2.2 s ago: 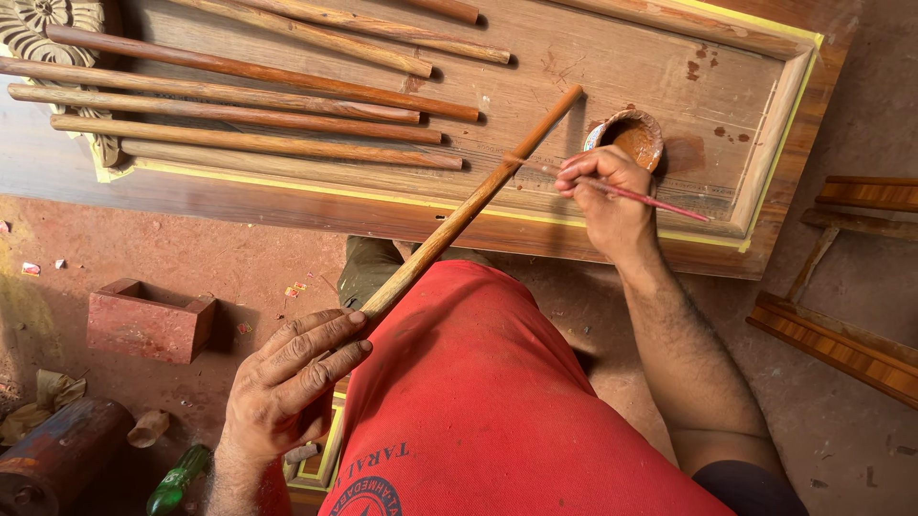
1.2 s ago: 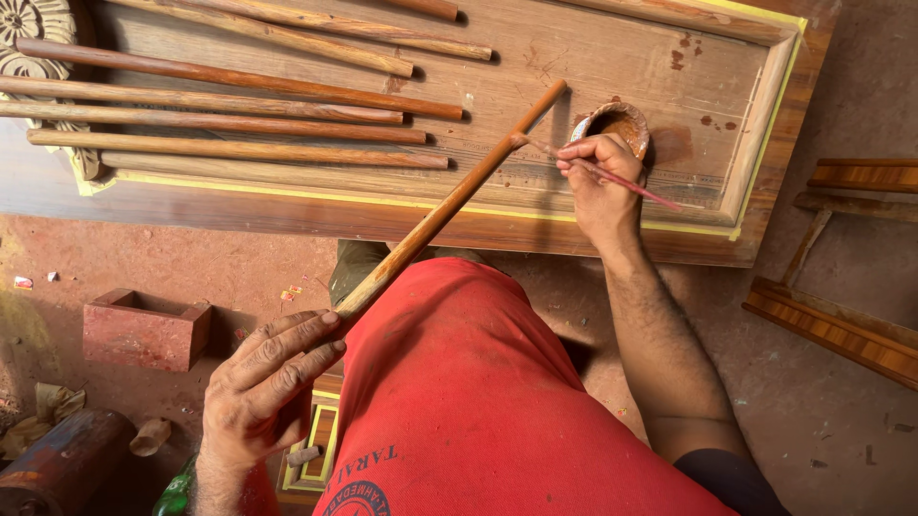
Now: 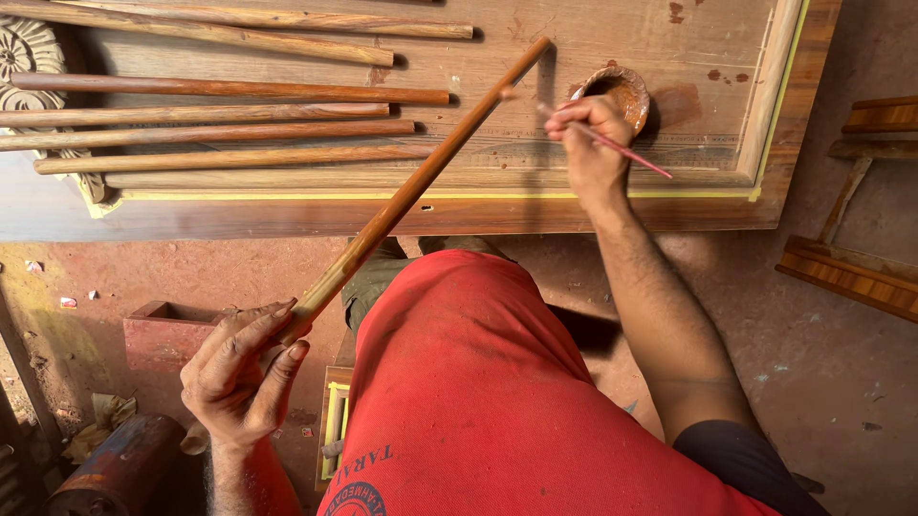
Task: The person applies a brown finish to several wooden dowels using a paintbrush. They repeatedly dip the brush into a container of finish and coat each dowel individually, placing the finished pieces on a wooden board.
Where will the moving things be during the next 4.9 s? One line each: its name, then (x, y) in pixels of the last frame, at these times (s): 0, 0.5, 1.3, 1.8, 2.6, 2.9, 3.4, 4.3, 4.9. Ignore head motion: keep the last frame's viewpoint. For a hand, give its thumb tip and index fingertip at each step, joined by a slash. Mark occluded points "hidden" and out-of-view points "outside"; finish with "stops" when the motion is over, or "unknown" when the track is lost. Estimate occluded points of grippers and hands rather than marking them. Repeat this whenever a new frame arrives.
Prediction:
wooden dowel: (397, 205) (423, 169) (467, 120) (472, 125) (478, 134) (481, 135) (486, 133) (487, 131) (487, 142)
red-handled paintbrush: (588, 132) (672, 130) (565, 179) (507, 245) (573, 204) (572, 173) (581, 148) (495, 287) (568, 198)
left hand: (300, 339)/(281, 312) (303, 284)/(310, 269) (325, 236)/(347, 238) (347, 248)/(358, 239) (361, 260)/(361, 234) (367, 267)/(367, 238) (372, 270)/(370, 239) (370, 267)/(369, 235) (371, 280)/(370, 255)
right hand: (573, 119)/(558, 117) (648, 117)/(644, 116) (552, 181)/(543, 173) (497, 239)/(475, 240) (529, 181)/(516, 190) (548, 162)/(527, 159) (562, 135)/(547, 134) (478, 290)/(463, 293) (537, 199)/(524, 204)

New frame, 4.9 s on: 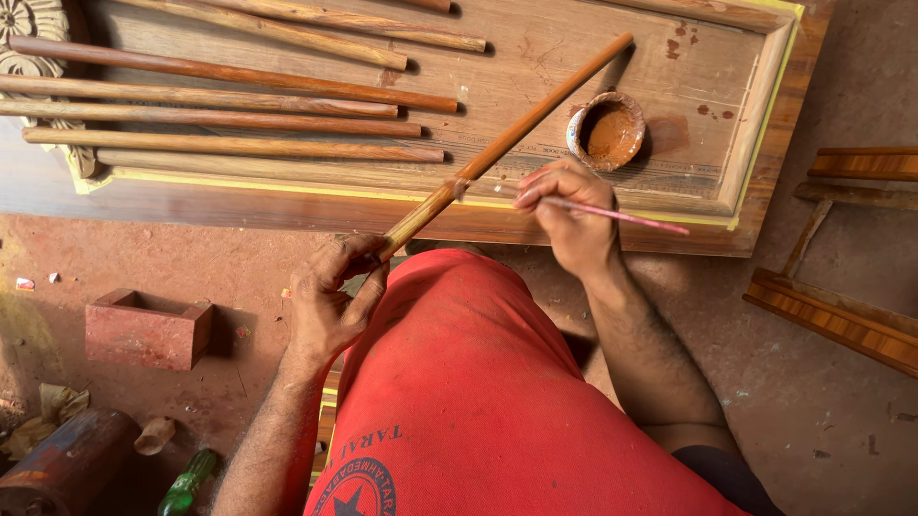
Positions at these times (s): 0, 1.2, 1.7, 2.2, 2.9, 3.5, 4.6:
wooden dowel: (496, 149) (814, 103) (751, 44) outside (687, 29) (708, 19) (730, 18)
red-handled paintbrush: (571, 206) (788, 210) (670, 142) (707, 187) (795, 192) (834, 173) outside
left hand: (375, 275)/(375, 249) outside unknown
right hand: (541, 206)/(529, 210) (765, 173)/(764, 173) (658, 140)/(659, 138) (711, 171)/(709, 165) (771, 160)/(757, 144) (814, 144)/(811, 127) outside

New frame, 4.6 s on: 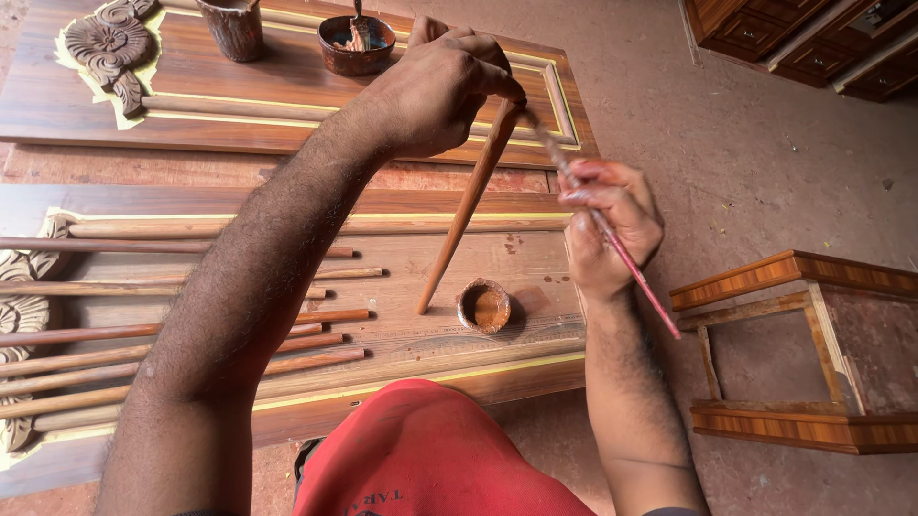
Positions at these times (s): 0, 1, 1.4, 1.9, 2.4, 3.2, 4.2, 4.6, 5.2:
wooden dowel: (470, 201) (475, 201) (478, 197) (482, 200) (486, 198) (488, 204) stops
red-handled paintbrush: (600, 219) (578, 218) (571, 249) (564, 243) (566, 248) (594, 265) (518, 289) (584, 253) (572, 266)
left hand: (475, 89)/(516, 101) (471, 92)/(520, 101) (470, 105)/(523, 100) (492, 128)/(528, 100) (500, 134)/(532, 102) (486, 124)/(532, 110) (513, 129)/(538, 99) (542, 116)/(532, 111) (553, 114)/(541, 110)
right hand: (576, 218)/(566, 206) (572, 207)/(562, 199) (552, 236)/(544, 232) (550, 232)/(538, 224) (546, 224)/(535, 225) (562, 237)/(551, 241) (508, 272)/(502, 274) (577, 234)/(568, 233) (559, 250)/(554, 251)

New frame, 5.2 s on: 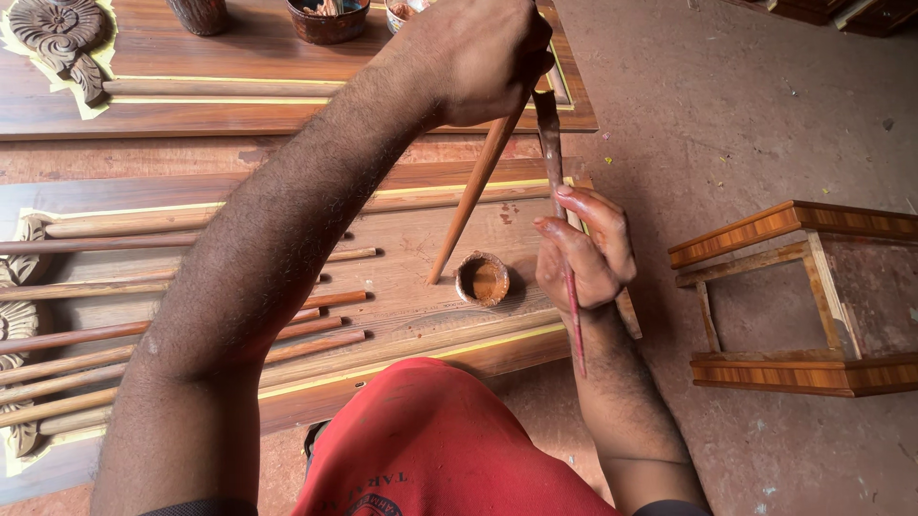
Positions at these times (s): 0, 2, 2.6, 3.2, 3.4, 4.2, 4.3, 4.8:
wooden dowel: (479, 179) hidden (284, 294) (311, 291) stops
red-handled paintbrush: (564, 234) (467, 317) (445, 328) (427, 307) (438, 301) (415, 338) (413, 341) (398, 344)
right hand: (550, 217)/(544, 218) (459, 317)/(453, 294) (442, 332)/(440, 316) (419, 317)/(412, 292) (421, 308)/(416, 287) (405, 335)/(393, 325) (401, 335)/(389, 326) (388, 340)/(375, 332)

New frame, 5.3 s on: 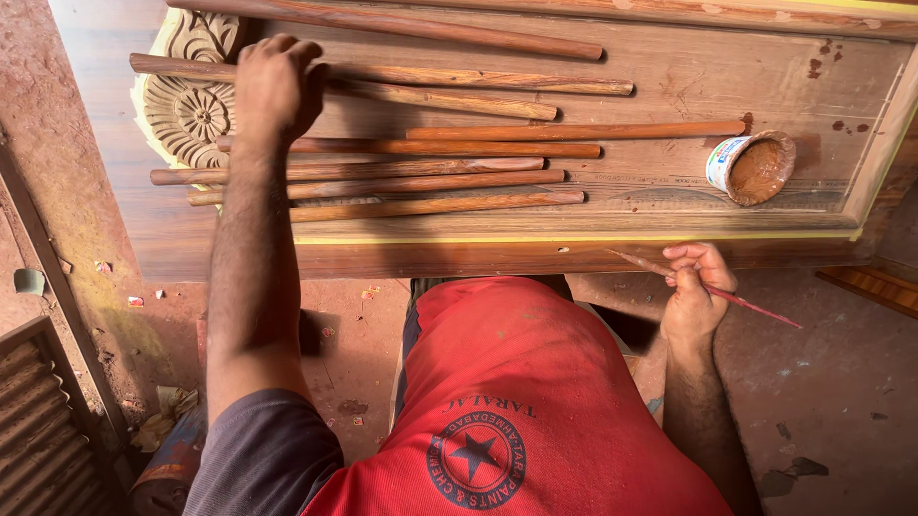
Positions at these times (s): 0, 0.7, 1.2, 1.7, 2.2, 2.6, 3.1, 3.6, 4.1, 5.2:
wooden dowel: (435, 76) (473, 88) (433, 86) (513, 234) (513, 274) (518, 268) (527, 267) (523, 268) (526, 269) (534, 283)
red-handled paintbrush: (704, 287) (714, 307) (759, 306) (843, 259) (827, 210) (859, 245) (689, 250) (712, 242) (684, 265) (727, 225)
left hand: (324, 72)/(322, 57) (475, 74)/(468, 67) (450, 81)/(457, 70) (541, 240)/(526, 237) (553, 273)/(532, 265) (557, 268)/(535, 259) (555, 269)/(540, 263) (551, 271)/(539, 272) (556, 269)/(539, 271) (574, 282)/(559, 272)
right hand: (681, 267)/(673, 253) (689, 282)/(682, 271) (737, 271)/(723, 276) (816, 236)/(826, 234) (802, 202)/(811, 197) (845, 238)/(855, 231) (675, 231)/(672, 235) (699, 221)/(696, 227) (670, 253)/(665, 256) (700, 218)/(696, 217)

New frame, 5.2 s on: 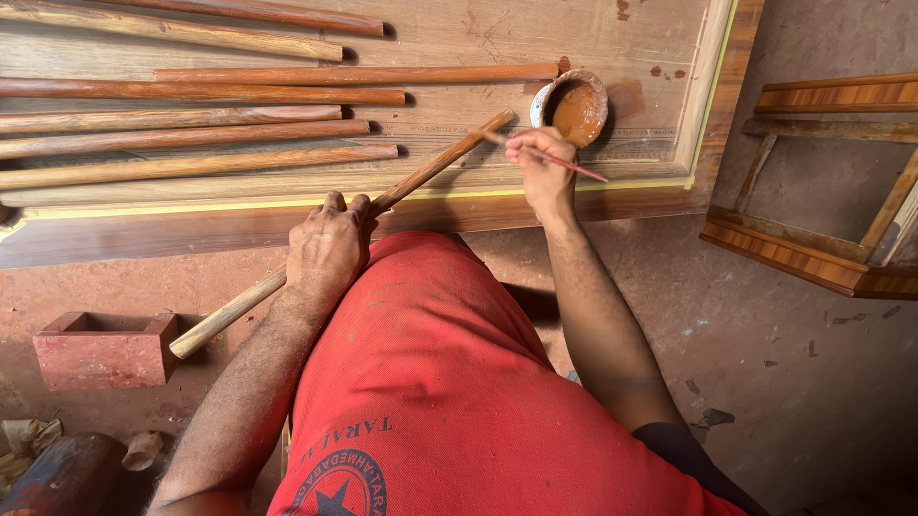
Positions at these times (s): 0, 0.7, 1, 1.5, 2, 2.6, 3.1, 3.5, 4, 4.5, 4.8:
wooden dowel: (347, 231) (350, 231) (352, 233) (374, 190) (343, 12) (402, 17) outside outside (269, 1) (255, 78) (252, 87)
red-handled paintbrush: (539, 155) (515, 189) (523, 172) (637, 145) (673, 159) (668, 180) (686, 194) (660, 156) (666, 155) (619, 193) (501, 203)
left hand: (373, 219)/(361, 212) (374, 221)/(364, 210) (376, 223)/(366, 209) (362, 199)/(362, 214) outside outside outside unknown
right hand: (515, 150)/(507, 148) (492, 186)/(487, 186) (503, 152)/(499, 160) (606, 129)/(610, 123) (653, 143)/(661, 130) (651, 161)/(650, 149) (659, 175)/(663, 165) (645, 143)/(645, 137) (643, 149)/(649, 141) (612, 164)/(604, 166) (496, 171)/(489, 167)

